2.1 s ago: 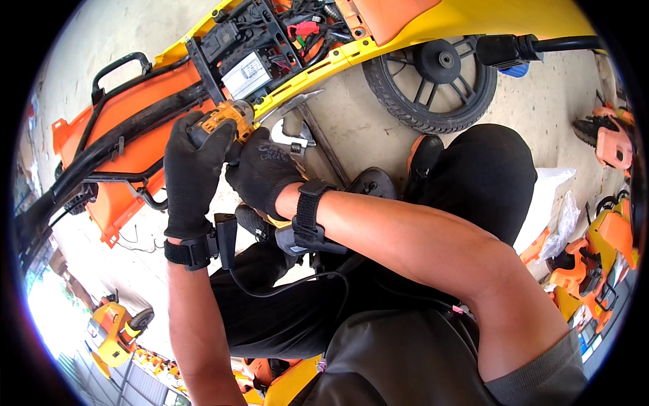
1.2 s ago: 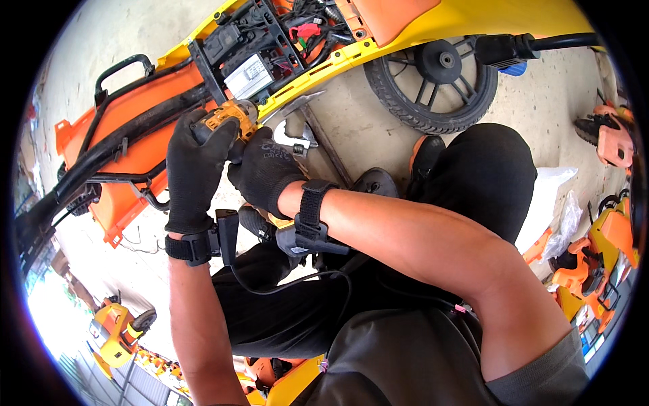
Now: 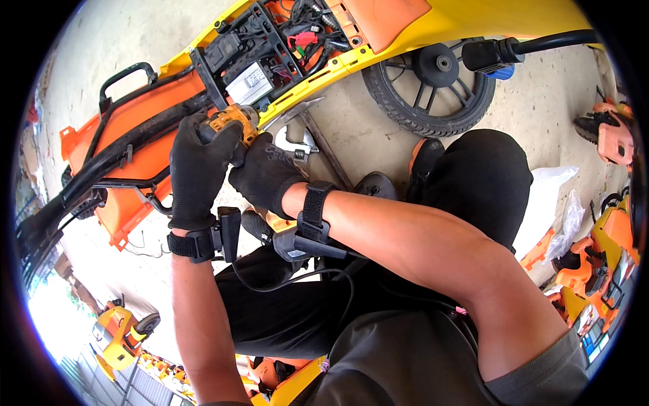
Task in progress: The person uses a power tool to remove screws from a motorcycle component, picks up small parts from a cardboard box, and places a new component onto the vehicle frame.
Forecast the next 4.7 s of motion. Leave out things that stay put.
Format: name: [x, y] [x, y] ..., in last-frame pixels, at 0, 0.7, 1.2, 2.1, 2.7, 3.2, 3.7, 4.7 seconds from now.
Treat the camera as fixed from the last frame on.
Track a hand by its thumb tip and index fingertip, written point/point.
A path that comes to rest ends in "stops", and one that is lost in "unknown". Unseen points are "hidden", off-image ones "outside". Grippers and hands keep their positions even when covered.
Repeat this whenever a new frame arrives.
left hand: [235, 127]/[213, 120] [234, 127]/[213, 134] [234, 119]/[213, 132] [233, 119]/[212, 131] [228, 119]/[220, 129] [228, 119]/[215, 132] [233, 140]/[232, 116] [222, 122]/[231, 125]
right hand: [239, 172]/[260, 148] [242, 172]/[261, 148] [238, 166]/[241, 153] [236, 164]/[238, 154] [235, 165]/[237, 156] [238, 166]/[244, 158] [242, 171]/[237, 159] [230, 168]/[226, 157]

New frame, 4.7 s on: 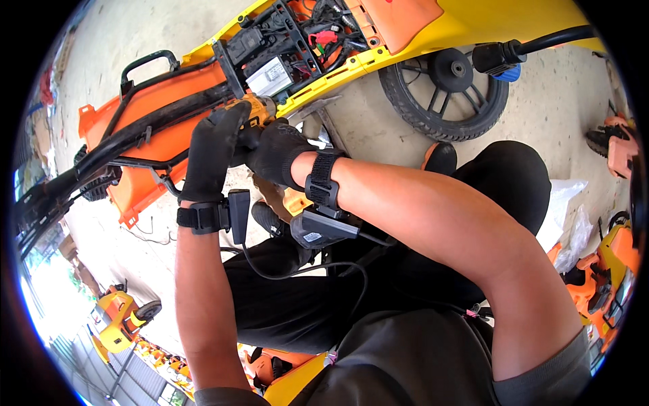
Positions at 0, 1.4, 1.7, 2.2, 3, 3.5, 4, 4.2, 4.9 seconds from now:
orange and black cordless impact wrench: [256, 112] [252, 105] [270, 111] [349, 161] [337, 147] [337, 162] stops
left hand: [242, 109]/[250, 114] [233, 114]/[241, 100] [244, 115]/[241, 102] [294, 91]/[286, 85] [213, 205]/[218, 168] [239, 231]/[242, 200] [195, 225]/[188, 204] [146, 294]/[129, 243] [174, 226]/[182, 218]
right hand: [247, 155]/[243, 145] [249, 150]/[252, 137] [280, 144]/[283, 130] [359, 172]/[361, 134] [355, 141]/[353, 127] [344, 149]/[348, 132] [265, 143]/[264, 148] [223, 155]/[220, 157] [178, 222]/[190, 213]

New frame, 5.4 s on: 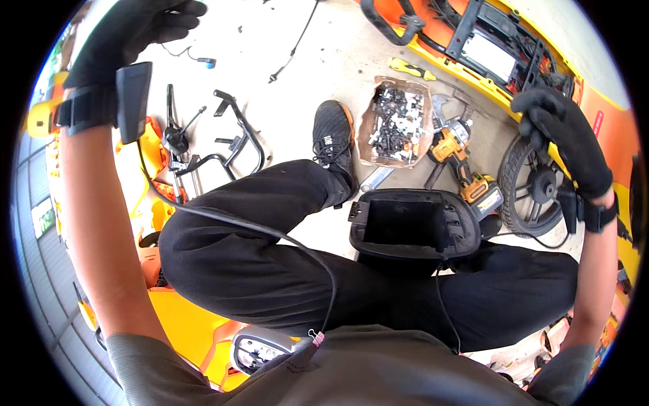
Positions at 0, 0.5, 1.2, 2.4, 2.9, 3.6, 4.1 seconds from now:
left hand: outside [77, 95]/[80, 81] [231, 118]/[223, 102] [228, 167]/[225, 171] [273, 230]/[269, 230] [295, 152]/[294, 147] [297, 149]/[297, 144]
right hand: [536, 110]/[518, 100] [566, 143]/[550, 121] [484, 161]/[471, 148] [435, 143]/[432, 141] [402, 130]/[414, 113] [395, 158]/[393, 156] [394, 139]/[392, 128]

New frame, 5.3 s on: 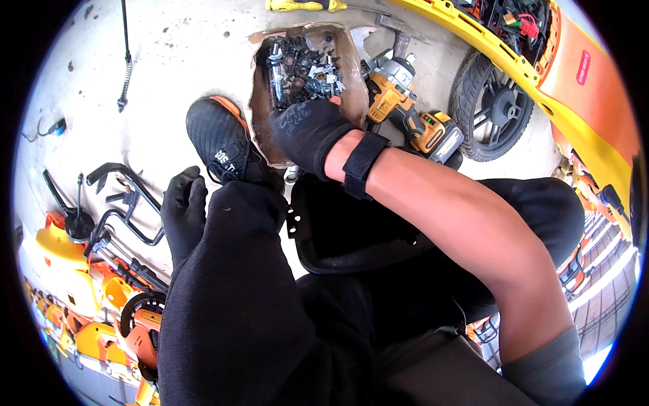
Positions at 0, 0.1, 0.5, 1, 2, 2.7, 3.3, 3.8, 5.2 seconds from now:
left hand: [199, 182]/[198, 175] [199, 181]/[198, 174] [203, 177]/[202, 168] [202, 171]/[202, 163] [215, 146]/[214, 135] [216, 145]/[215, 134] [217, 144]/[218, 132] [218, 138]/[218, 122] [222, 136]/[222, 123]
right hand: [289, 133]/[286, 123] [292, 121]/[285, 100] [303, 115]/[280, 94] [309, 120]/[295, 114] [319, 89]/[292, 73] [305, 111]/[306, 113] [304, 115]/[305, 118] [301, 112]/[295, 110] [327, 112]/[327, 111]

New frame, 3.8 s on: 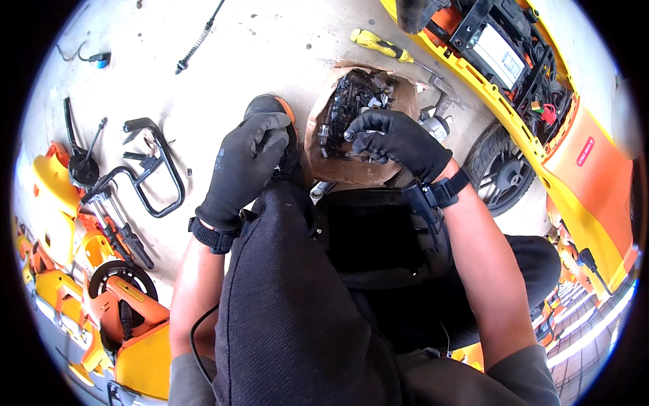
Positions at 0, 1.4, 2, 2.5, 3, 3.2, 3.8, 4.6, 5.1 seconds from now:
right hand: [357, 141]/[350, 137] [367, 146]/[365, 144] [359, 137]/[358, 139] [352, 144]/[350, 142] [346, 144]/[345, 142] [338, 150]/[337, 148] [333, 160]/[332, 159] [352, 161]/[351, 159] [360, 142]/[362, 138]

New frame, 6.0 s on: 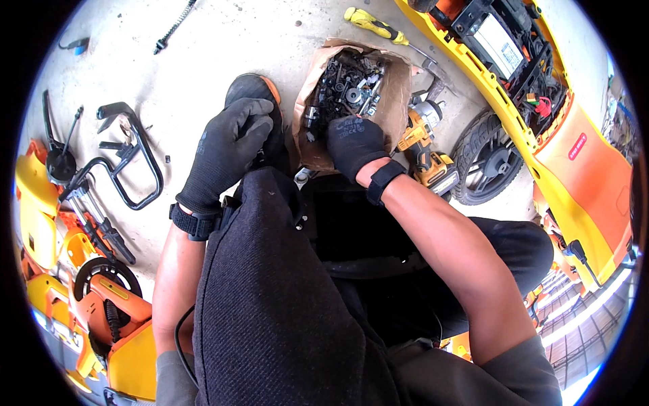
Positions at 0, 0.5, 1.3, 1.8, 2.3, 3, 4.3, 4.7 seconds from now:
left hand: [267, 123]/[268, 110] [280, 117]/[292, 94] [291, 126]/[303, 115] [285, 130]/[297, 121] [288, 130]/[296, 128] [287, 129]/[293, 127] [278, 126]/[284, 124] [281, 122]/[290, 120]
right hand: [335, 135]/[336, 136] [335, 114]/[330, 115] [343, 96]/[347, 84] [359, 114]/[359, 107] [346, 98]/[348, 90] [342, 88]/[348, 82] [370, 140]/[366, 134] [356, 123]/[360, 98]

